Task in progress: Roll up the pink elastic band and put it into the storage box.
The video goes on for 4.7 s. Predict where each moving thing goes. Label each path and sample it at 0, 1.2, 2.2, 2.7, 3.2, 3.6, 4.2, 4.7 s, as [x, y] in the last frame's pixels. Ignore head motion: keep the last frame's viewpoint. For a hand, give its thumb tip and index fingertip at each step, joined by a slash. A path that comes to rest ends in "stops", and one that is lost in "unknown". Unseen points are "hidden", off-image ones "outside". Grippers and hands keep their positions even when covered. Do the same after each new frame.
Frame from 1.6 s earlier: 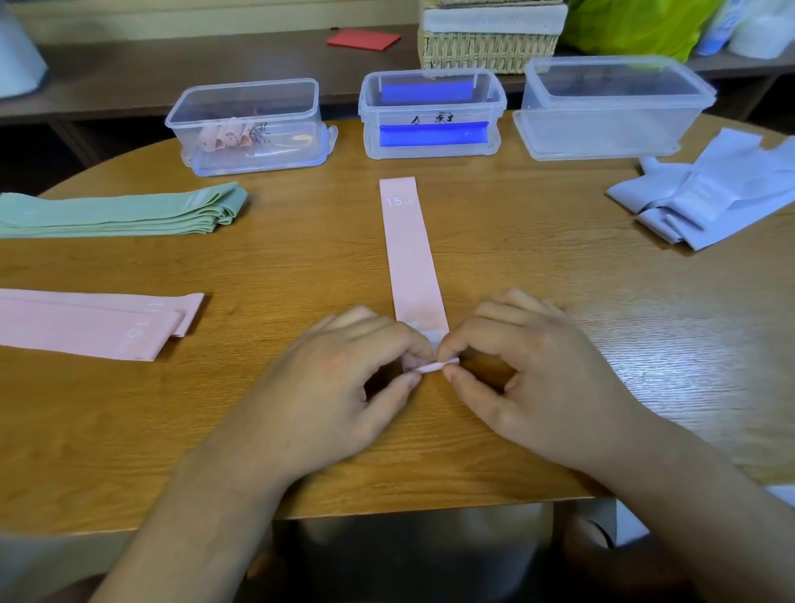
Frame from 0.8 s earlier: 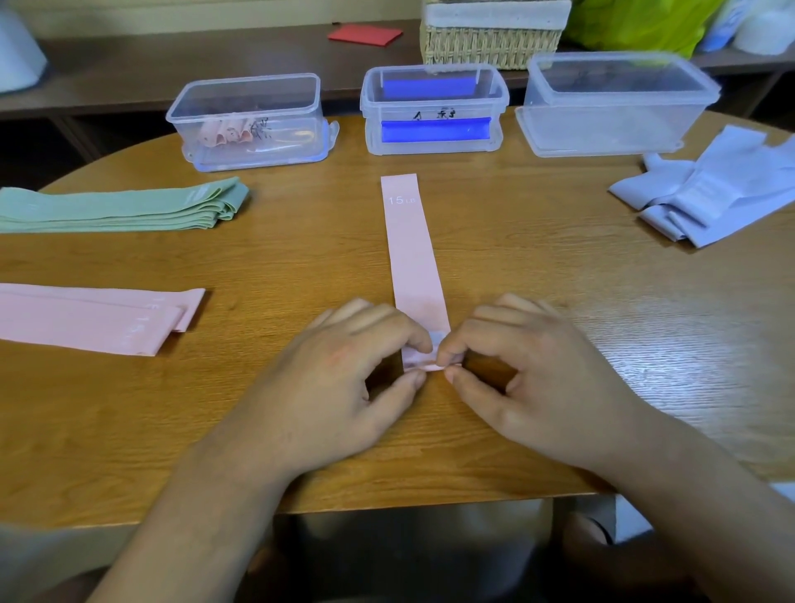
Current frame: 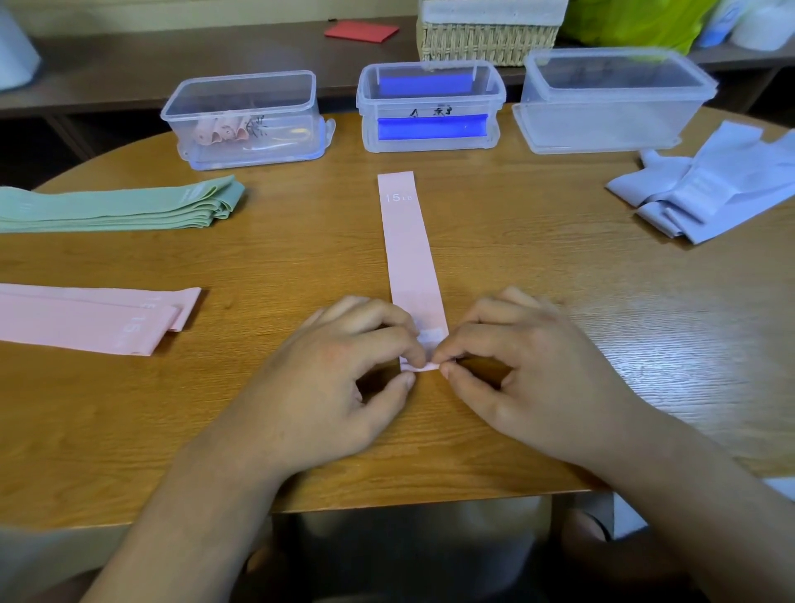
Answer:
pink elastic band: [411, 271] [408, 255] [405, 236] [404, 243] [414, 277] [413, 273] [410, 262] [408, 252]
left hand: [411, 377]/[427, 363] [400, 356]/[418, 329] [394, 330]/[398, 276] [391, 324]/[389, 261] [386, 330]/[403, 283] [395, 356]/[423, 332] [399, 348]/[415, 291] [401, 341]/[412, 277]
right hand: [449, 367]/[438, 366] [451, 353]/[426, 323] [454, 318]/[421, 292] [439, 311]/[419, 294] [458, 357]/[459, 340] [465, 347]/[453, 331] [476, 334]/[441, 318] [463, 320]/[434, 285]

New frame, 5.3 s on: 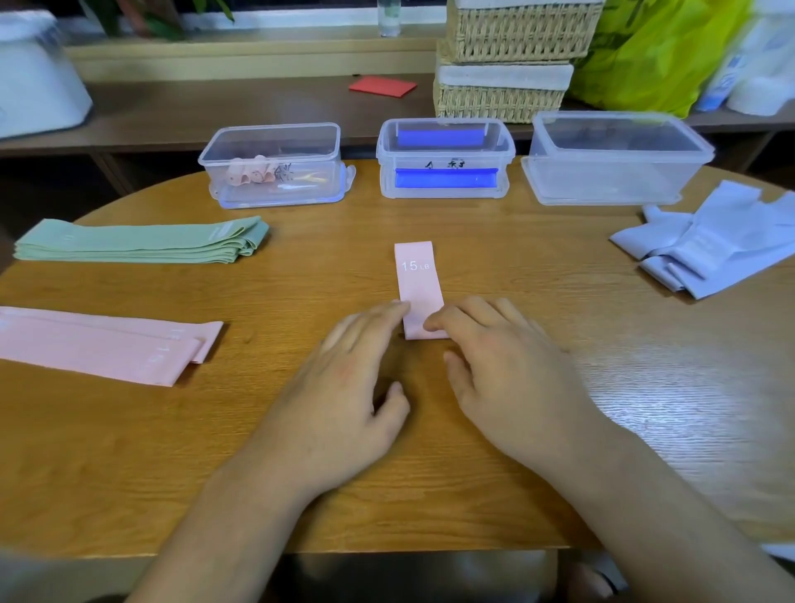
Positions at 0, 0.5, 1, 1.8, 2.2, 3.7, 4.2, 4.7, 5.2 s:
pink elastic band: [420, 292] [428, 319] [432, 322] [430, 317] [435, 333] [443, 349] [442, 338] [439, 330] [442, 316]
left hand: [399, 379]/[409, 297] [389, 364]/[394, 288] [390, 380]/[424, 336] [397, 374]/[419, 312] [398, 377]/[420, 317] [395, 383]/[424, 334] [401, 383]/[432, 317] [403, 377]/[420, 309] [403, 372]/[410, 295]
right hand: [455, 357]/[429, 331] [447, 372]/[431, 352] [464, 380]/[435, 346] [460, 359]/[450, 329] [459, 384]/[460, 348] [459, 384]/[453, 362] [467, 388]/[441, 356] [464, 374]/[446, 325] [453, 324]/[447, 305]

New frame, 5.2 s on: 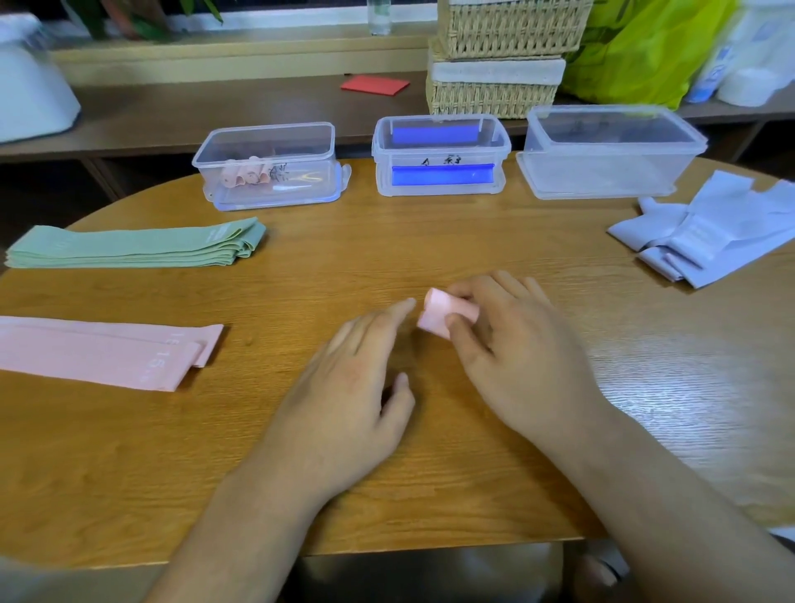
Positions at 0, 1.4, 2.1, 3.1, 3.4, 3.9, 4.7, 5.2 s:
pink elastic band: [446, 312] [422, 341] [383, 336] [256, 133] [266, 159] [277, 169] stops
pink elastic band: [87, 354] [87, 354] [87, 354] [87, 354] [87, 354] [87, 354] [95, 354] [105, 347]
left hand: [409, 369]/[414, 292] [427, 372]/[410, 308] [386, 372]/[375, 302] [208, 296]/[200, 265] [211, 294]/[203, 265] [195, 289]/[187, 255] [178, 331]/[159, 341] [207, 312]/[188, 331]
right hand: [457, 320]/[450, 301] [419, 345]/[408, 336] [388, 344]/[389, 337] [270, 138]/[267, 136] [265, 149]/[273, 152] [272, 166]/[293, 153] [255, 132]/[251, 141] [297, 303]/[293, 304]

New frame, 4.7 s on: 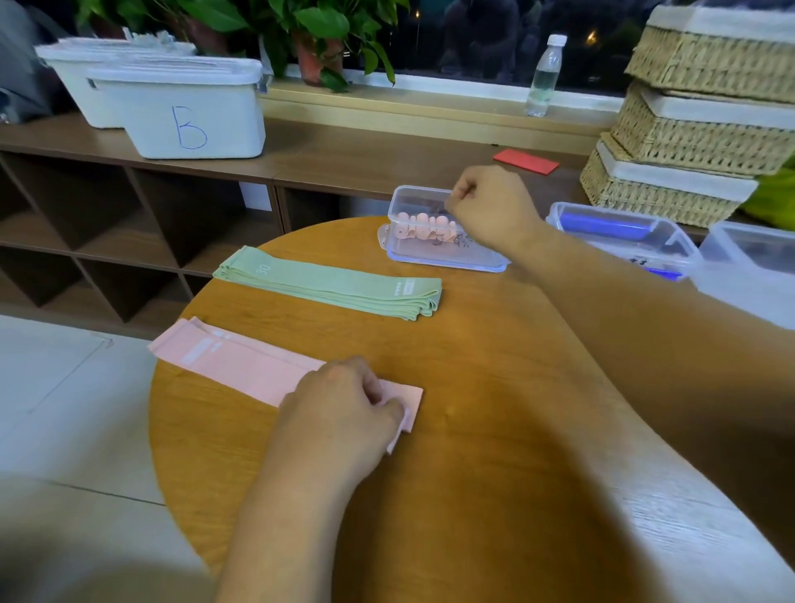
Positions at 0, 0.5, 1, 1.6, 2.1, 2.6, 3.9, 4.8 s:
pink elastic band: [271, 375] [294, 379] [567, 415] [578, 414] [616, 409] [609, 404] stops
left hand: [398, 390]/[381, 397] [443, 385]/[429, 402] [605, 417]/[607, 394] [586, 435]/[592, 430] [682, 541]/[672, 513] [665, 535]/[666, 505] [656, 530]/[661, 510] [643, 528]/[653, 518]
right hand: [465, 204]/[458, 210] [518, 391]/[519, 393] [738, 410]/[725, 405] [644, 330]/[651, 310] [691, 409]/[690, 397] [696, 535]/[680, 497] [682, 537]/[670, 525] [687, 541]/[674, 531]

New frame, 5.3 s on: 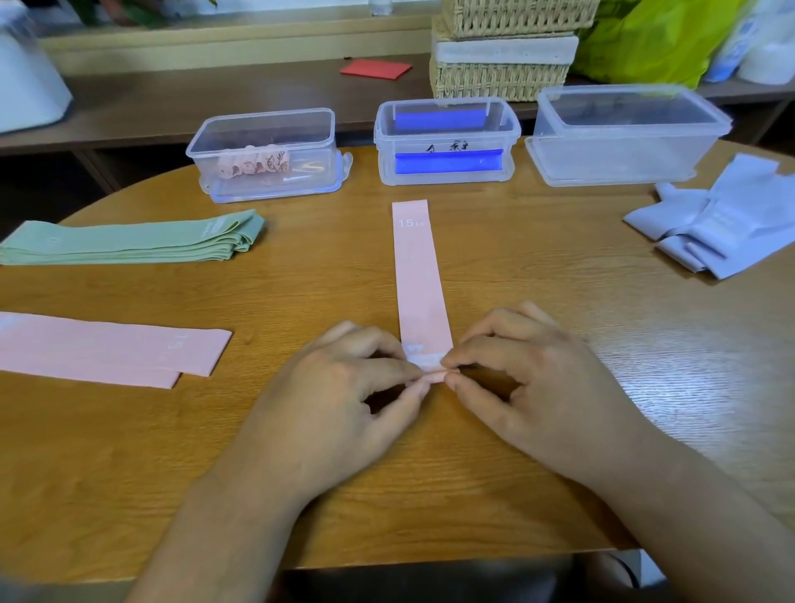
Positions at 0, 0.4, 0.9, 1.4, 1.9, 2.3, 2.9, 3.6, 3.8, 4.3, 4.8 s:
pink elastic band: [420, 291] [420, 290] [420, 284] [419, 276] [417, 272] [423, 309] [426, 309] [425, 299] [423, 294] [426, 298] [423, 290]
left hand: [429, 382]/[433, 368] [413, 374]/[428, 353] [388, 381]/[428, 349] [383, 364]/[415, 289] [386, 358]/[411, 286] [376, 364]/[418, 308] [395, 362]/[429, 335] [395, 373]/[431, 347] [383, 362]/[417, 317] [391, 358]/[422, 299] [390, 368]/[428, 328]
right hand: [455, 378]/[445, 369] [462, 376]/[434, 367] [464, 370]/[435, 346] [464, 357]/[434, 340] [451, 336]/[429, 321] [475, 378]/[449, 367] [469, 383]/[447, 361] [480, 376]/[454, 357] [478, 368]/[449, 342] [472, 364]/[455, 353] [474, 351]/[443, 319]

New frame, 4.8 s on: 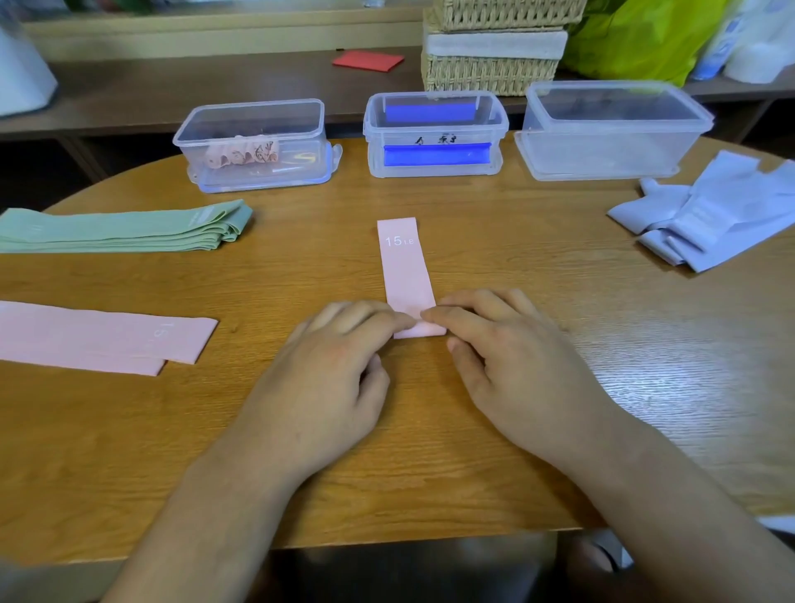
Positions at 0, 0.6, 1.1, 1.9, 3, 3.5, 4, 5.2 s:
pink elastic band: [407, 280] [405, 273] [401, 268] [409, 291] [406, 275] [401, 268] [396, 251] [409, 298]
left hand: [374, 356]/[412, 317] [382, 347]/[404, 292] [383, 346]/[405, 281] [369, 362]/[413, 327] [380, 354]/[409, 277] [357, 335]/[357, 258] [350, 330]/[348, 249] [419, 363]/[382, 248]
right hand: [457, 340]/[427, 309] [465, 326]/[433, 300] [438, 312]/[425, 285] [442, 326]/[427, 304] [443, 345]/[410, 306] [424, 326]/[397, 275] [400, 262]/[388, 223] [420, 292]/[387, 284]

